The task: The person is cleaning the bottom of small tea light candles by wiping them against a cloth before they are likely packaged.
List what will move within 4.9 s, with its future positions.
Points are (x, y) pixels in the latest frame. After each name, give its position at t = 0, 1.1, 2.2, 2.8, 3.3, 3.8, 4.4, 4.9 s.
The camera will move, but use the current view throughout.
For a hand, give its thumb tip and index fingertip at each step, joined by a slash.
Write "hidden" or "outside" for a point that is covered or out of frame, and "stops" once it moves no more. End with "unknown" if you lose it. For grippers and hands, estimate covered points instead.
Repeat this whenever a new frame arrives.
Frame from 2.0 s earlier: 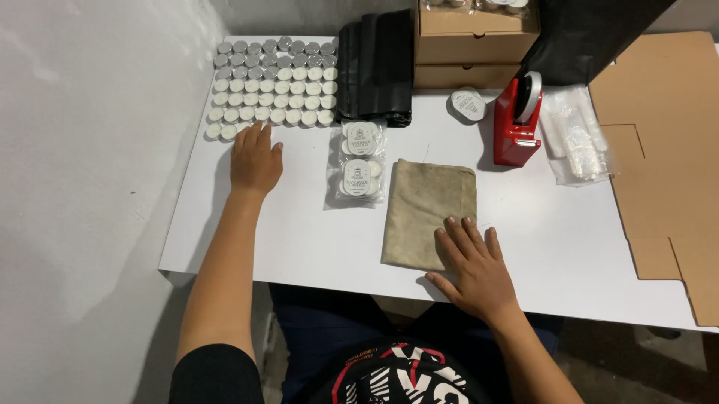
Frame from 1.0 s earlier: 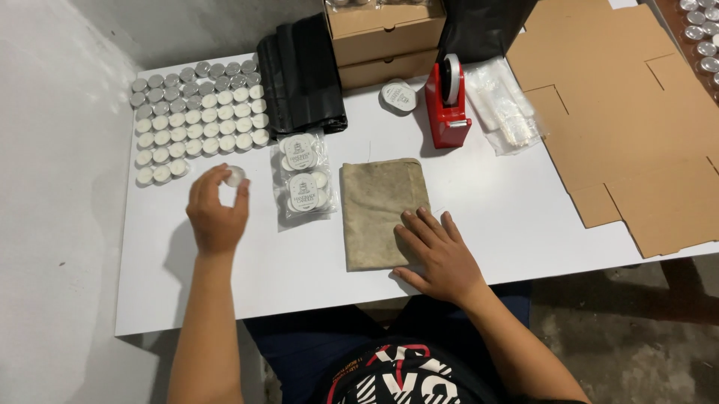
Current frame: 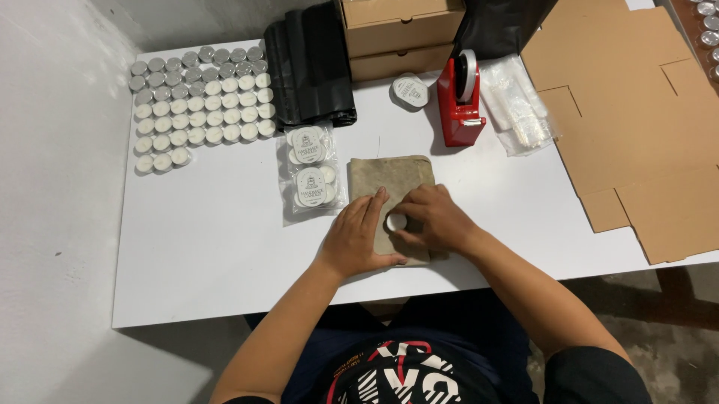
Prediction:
white tea light candle: (395, 222) (406, 195) (403, 198) (392, 232) (393, 213) (395, 209) (398, 233) (401, 215)
right hand: (398, 235)/(396, 212) (404, 205)/(406, 185) (397, 206)/(402, 186) (391, 244)/(389, 221) (392, 225)/(393, 203) (390, 217)/(396, 197) (396, 244)/(395, 222) (397, 226)/(395, 203)

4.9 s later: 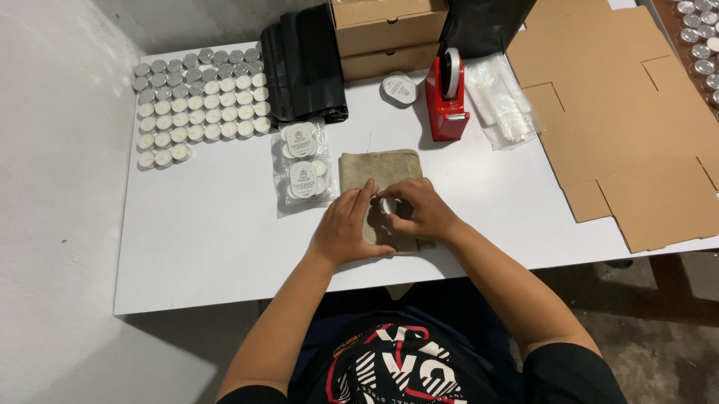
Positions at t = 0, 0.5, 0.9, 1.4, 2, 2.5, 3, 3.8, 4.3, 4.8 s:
right hand: (384, 217)/(383, 195) (389, 220)/(379, 196) (383, 222)/(382, 202) (386, 215)/(382, 194) (384, 218)/(382, 197) (386, 213)/(384, 189) (389, 201)/(384, 198) (388, 214)/(386, 191) (379, 214)/(379, 197) (381, 224)/(383, 196)

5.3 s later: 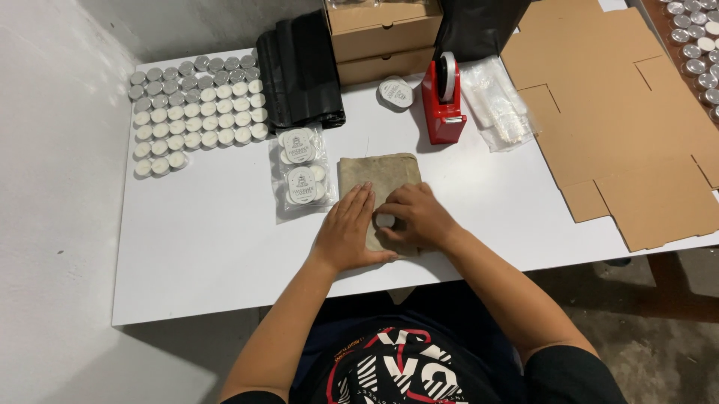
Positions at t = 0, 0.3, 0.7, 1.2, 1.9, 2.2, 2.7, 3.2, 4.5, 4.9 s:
white tea light candle: (385, 220) (383, 224) (385, 221) (399, 192) (388, 197) (400, 179) (378, 222) (395, 189) (381, 221) (383, 223)
right hand: (382, 230)/(380, 212) (382, 229)/(379, 211) (382, 231)/(379, 213) (396, 201)/(396, 183) (385, 206)/(383, 188) (397, 189)/(397, 172) (377, 234)/(371, 216) (393, 198)/(391, 180) (379, 230)/(375, 213) (381, 234)/(376, 215)

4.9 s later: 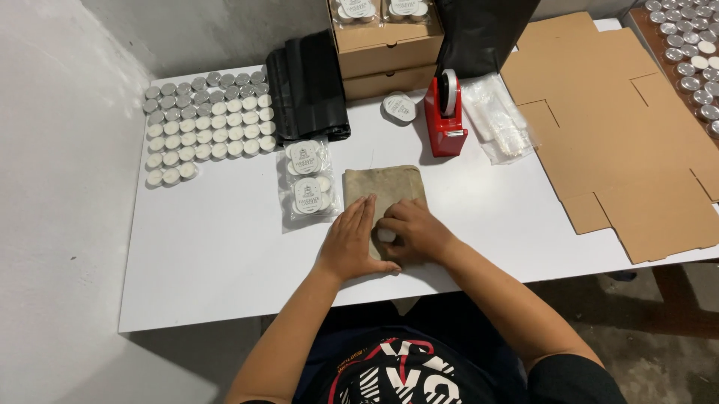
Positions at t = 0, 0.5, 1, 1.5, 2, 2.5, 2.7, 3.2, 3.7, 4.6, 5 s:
white tea light candle: (386, 235) (403, 199) (410, 197) (386, 227) (401, 201) (394, 202) (388, 210) (385, 217) (387, 217) (386, 227) (386, 212)
right hand: (384, 245)/(379, 227) (398, 208)/(399, 191) (404, 204)/(407, 188) (382, 237)/(380, 219) (397, 209)/(396, 192) (393, 211)/(391, 192) (388, 221)/(385, 200) (383, 220)/(379, 209) (384, 225)/(384, 207) (385, 237)/(381, 218) (384, 224)/(384, 202)

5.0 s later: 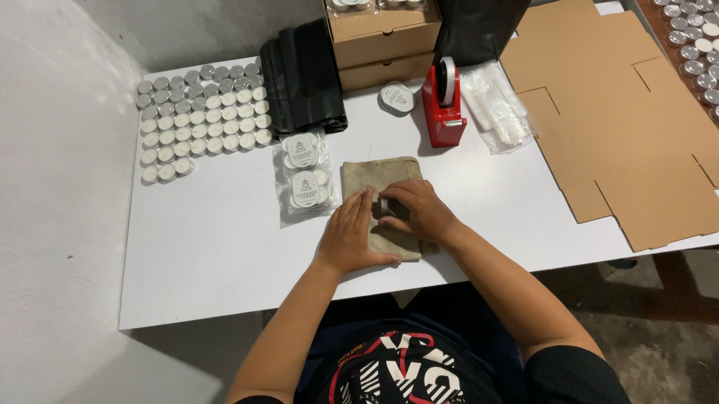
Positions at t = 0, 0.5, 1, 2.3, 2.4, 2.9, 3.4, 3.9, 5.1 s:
right hand: (383, 217)/(381, 194) (389, 205)/(380, 195) (384, 210)/(376, 194) (387, 201)/(378, 197) (385, 212)/(380, 196) (383, 210)/(381, 196) (388, 203)/(384, 198) (392, 200)/(387, 195) (504, 180)/(529, 144)

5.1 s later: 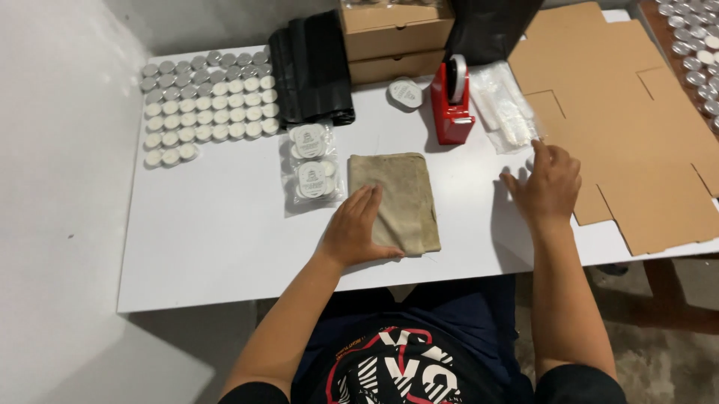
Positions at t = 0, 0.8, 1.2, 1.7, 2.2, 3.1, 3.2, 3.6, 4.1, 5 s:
white tea light candle: (188, 151) (181, 155) (277, 213) (395, 206) (405, 194) (402, 183) (388, 216) (388, 215) (399, 189) (409, 177)
left hand: (403, 258)/(381, 188) (202, 167)/(193, 153) (287, 194)/(284, 189) (408, 227)/(396, 187) (410, 239)/(388, 178) (409, 248)/(383, 170) (403, 242)/(382, 170) (403, 248)/(382, 170) (409, 251)/(383, 171) (410, 251)/(381, 171)
right hand: (509, 178)/(536, 143) (405, 227)/(409, 199) (404, 228)/(408, 200) (411, 222)/(414, 197) (403, 206)/(401, 183) (400, 197)/(400, 174) (389, 229)/(383, 209) (386, 229)/(383, 206) (398, 201)/(396, 180) (407, 191)/(408, 167)

